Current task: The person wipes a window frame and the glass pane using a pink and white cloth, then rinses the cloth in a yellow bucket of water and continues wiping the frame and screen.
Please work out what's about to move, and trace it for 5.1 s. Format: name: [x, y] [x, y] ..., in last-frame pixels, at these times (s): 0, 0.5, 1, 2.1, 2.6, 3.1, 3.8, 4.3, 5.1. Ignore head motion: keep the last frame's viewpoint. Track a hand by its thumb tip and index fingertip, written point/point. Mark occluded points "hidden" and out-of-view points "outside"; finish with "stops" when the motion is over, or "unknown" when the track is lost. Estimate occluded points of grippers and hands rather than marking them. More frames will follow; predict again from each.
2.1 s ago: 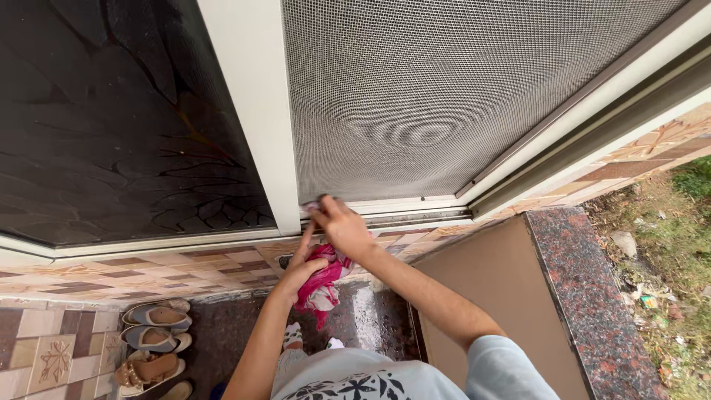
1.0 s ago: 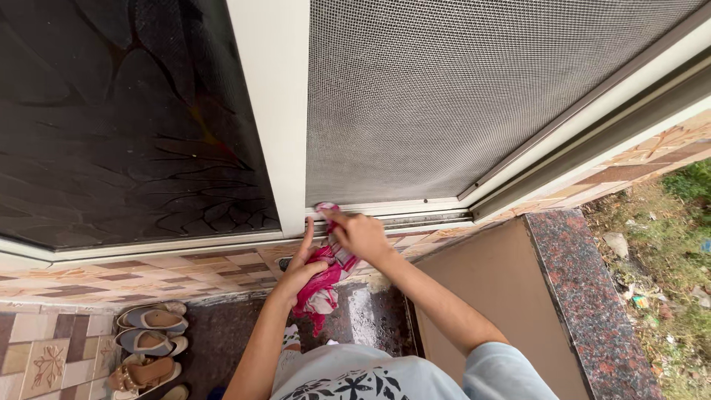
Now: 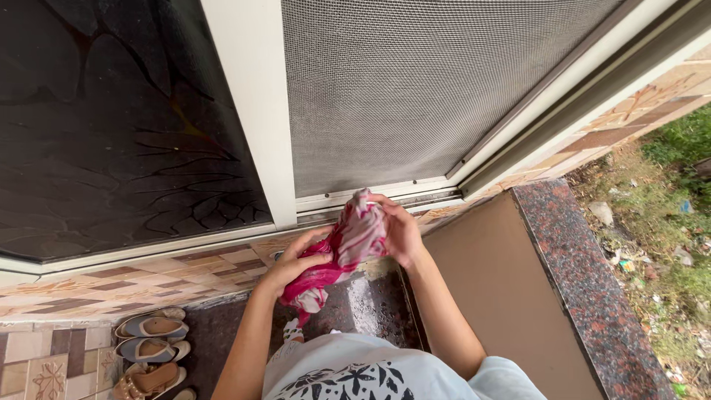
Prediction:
pink and white cloth: [339, 250] [371, 272] [366, 254] [370, 263] [326, 279] [357, 266] [352, 284] [384, 258] [377, 234]
sliding mesh window screen: [411, 94] [411, 94] [411, 94] [411, 94] [404, 89] [393, 98] [393, 98] [374, 89] [377, 78]
left hand: [329, 257]/[327, 224] [376, 244]/[376, 222] [352, 234]/[345, 227] [377, 239]/[336, 199] [334, 254]/[313, 207] [350, 264]/[334, 214] [362, 278]/[353, 269] [384, 261]/[379, 233] [373, 224]/[356, 200]
right hand: [385, 209]/[366, 199] [412, 227]/[388, 213] [425, 244]/[416, 238] [394, 196]/[399, 187] [325, 220]/[321, 201] [392, 218]/[388, 206] [384, 233]/[381, 216] [423, 209]/[424, 193] [436, 197]/[446, 186]

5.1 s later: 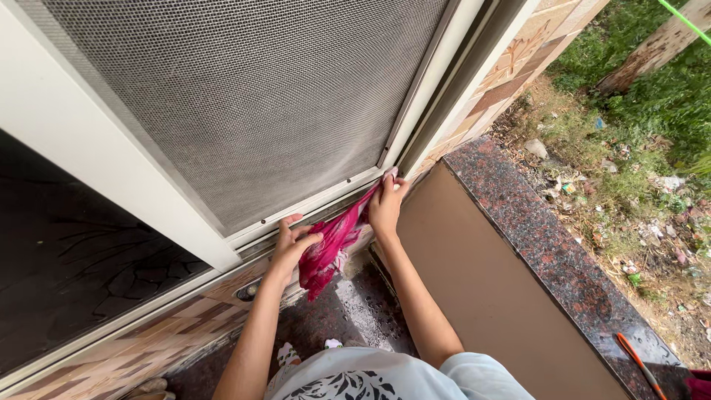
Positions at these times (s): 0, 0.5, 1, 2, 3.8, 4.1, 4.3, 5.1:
pink and white cloth: [331, 242] [329, 249] [379, 232] [466, 164] outside [543, 21] [498, 79] [414, 235]
left hand: [321, 235]/[300, 216] [321, 232]/[303, 217] [376, 250]/[369, 224] [458, 179]/[448, 152] outside [558, 0]/outside [491, 77]/[478, 54] [412, 243]/[399, 232]
right hand: [379, 188]/[385, 174] [377, 188]/[381, 176] [440, 154]/[458, 134] [507, 59]/[540, 19] unknown

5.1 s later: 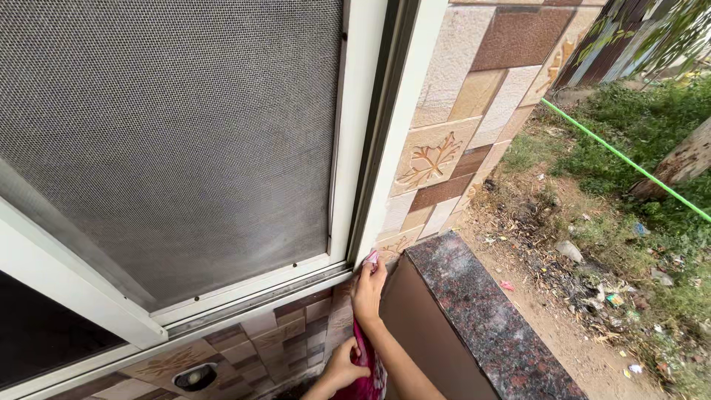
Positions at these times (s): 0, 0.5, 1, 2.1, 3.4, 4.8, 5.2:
pink and white cloth: [367, 361] [370, 288] [349, 394] [286, 394] outside [254, 389] outside
left hand: [368, 370]/[356, 354] [365, 337]/[360, 313] [368, 375]/[362, 353] outside/[307, 387] outside outside outside
right hand: [362, 272]/[372, 253] [357, 250]/[368, 229] [351, 284]/[363, 265] [254, 344]/[253, 334] [290, 326]/[304, 323] [282, 307]/[287, 305] [163, 373]/[161, 363]

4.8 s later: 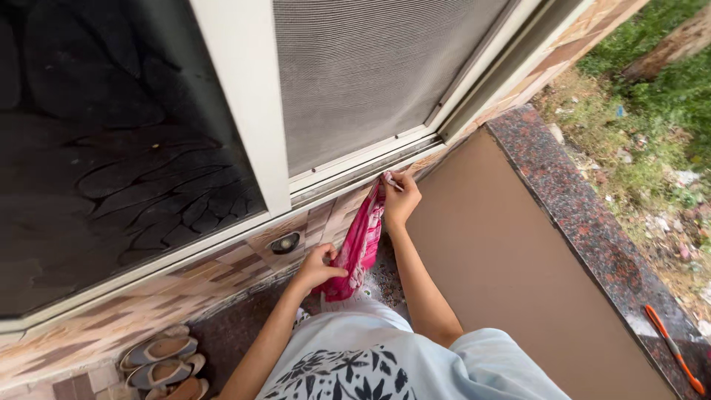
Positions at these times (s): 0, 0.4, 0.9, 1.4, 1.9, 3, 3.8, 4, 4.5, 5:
pink and white cloth: [358, 247] [311, 282] [344, 266] [346, 254] [387, 229] [363, 269] [305, 276] [263, 315] [212, 297] [146, 356]
left hand: [346, 276]/[332, 263] [338, 287]/[338, 270] [339, 289]/[330, 273] [343, 281]/[329, 270] [380, 257]/[365, 250] [371, 297]/[357, 294] [307, 313]/[290, 311] [269, 343]/[252, 335] [201, 336]/[186, 333] [168, 368]/[150, 365]
right hand: [387, 175]/[391, 173] [285, 229]/[284, 220] [323, 200]/[323, 190] [377, 176]/[381, 172] [436, 160]/[442, 162] [366, 200]/[372, 195] [311, 195]/[323, 197] [248, 229]/[254, 228] [252, 223]/[257, 225] [119, 300]/[113, 290]

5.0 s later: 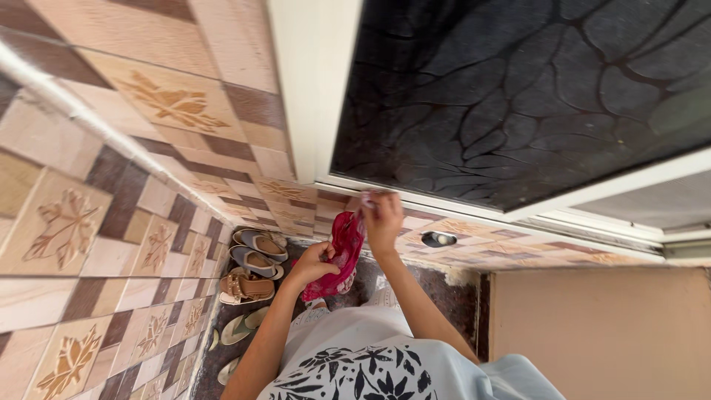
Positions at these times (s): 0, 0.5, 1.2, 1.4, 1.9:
pink and white cloth: [342, 253] [317, 259] [319, 204] [317, 231] [335, 166]
left hand: [337, 271]/[329, 260] [317, 268]/[306, 258] [316, 234]/[309, 225] [311, 250]/[305, 242] [322, 200]/[322, 167]
right hand: [364, 205]/[370, 197] [305, 194]/[295, 186] [291, 119]/[298, 122] [296, 164]/[293, 155] [345, 41]/[343, 35]

